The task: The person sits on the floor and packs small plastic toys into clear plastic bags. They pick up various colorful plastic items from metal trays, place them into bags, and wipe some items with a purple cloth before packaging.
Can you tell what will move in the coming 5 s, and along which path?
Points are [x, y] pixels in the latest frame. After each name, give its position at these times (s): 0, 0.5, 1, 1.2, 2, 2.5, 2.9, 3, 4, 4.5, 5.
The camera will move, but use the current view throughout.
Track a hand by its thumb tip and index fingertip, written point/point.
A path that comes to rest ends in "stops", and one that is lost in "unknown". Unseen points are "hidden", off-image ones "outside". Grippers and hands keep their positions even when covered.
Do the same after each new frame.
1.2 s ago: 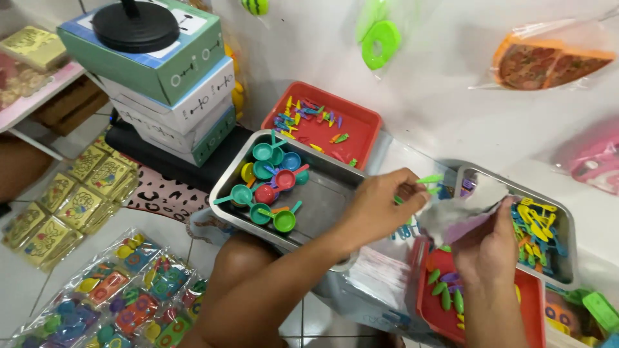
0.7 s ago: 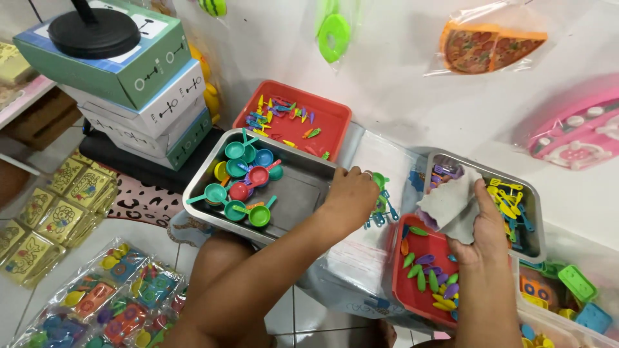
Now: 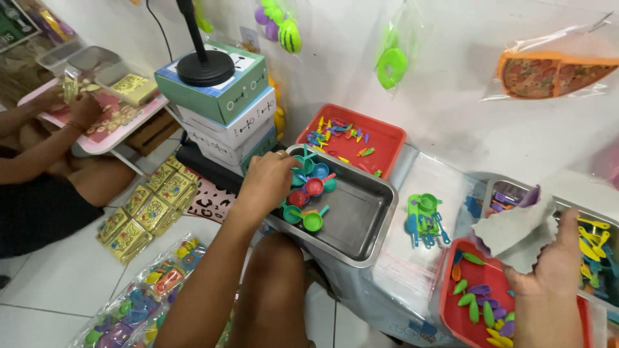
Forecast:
purple and grey cloth: [515, 233] [493, 230] [482, 229] [491, 225] [490, 245] [468, 249] [475, 244] [471, 239] [468, 227] [488, 210] [493, 222]
teal toy pan: hidden hidden [404, 182] [436, 185] [426, 189] [433, 185] [450, 213] [445, 207] [458, 198] [460, 213] [471, 217]
left hand: [284, 172]/[302, 167] [298, 158]/[297, 156] [404, 196]/[397, 178] [438, 203]/[438, 176] [431, 205]/[427, 190] [436, 194]/[451, 184] [455, 224]/[459, 228] [452, 217]/[453, 221] [460, 212]/[472, 194] [452, 205]/[464, 202] [461, 220]/[462, 221]
right hand: [567, 209]/[535, 202] [516, 205]/[511, 205] [518, 203]/[501, 203] [546, 203]/[517, 200] [525, 213]/[492, 209] [472, 225]/[474, 208] [481, 220]/[474, 208] [478, 221]/[473, 209] [458, 226]/[460, 214] [482, 218]/[481, 206] [489, 214]/[488, 203]

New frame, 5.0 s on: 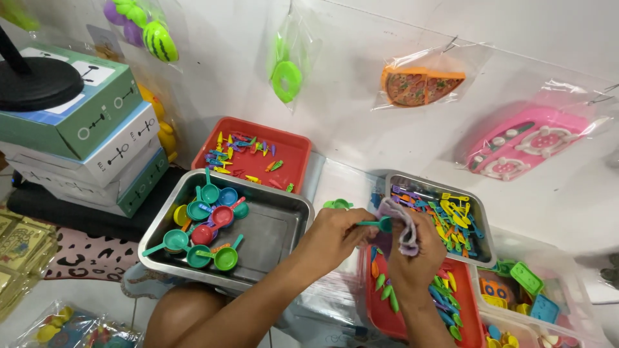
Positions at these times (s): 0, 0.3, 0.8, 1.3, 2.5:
purple and grey cloth: [400, 224] [394, 234] [392, 244] [382, 235] [432, 234]
teal toy pan: [383, 224] [388, 225] [395, 226] [388, 216] [343, 225]
left hand: [375, 229]/[376, 228] [365, 229]/[360, 232] [380, 228]/[365, 237] [377, 228]/[366, 245] [346, 222]/[344, 214]
right hand: [397, 217]/[394, 207] [383, 228]/[379, 214] [390, 222]/[393, 223] [383, 219]/[378, 215] [436, 206]/[431, 207]

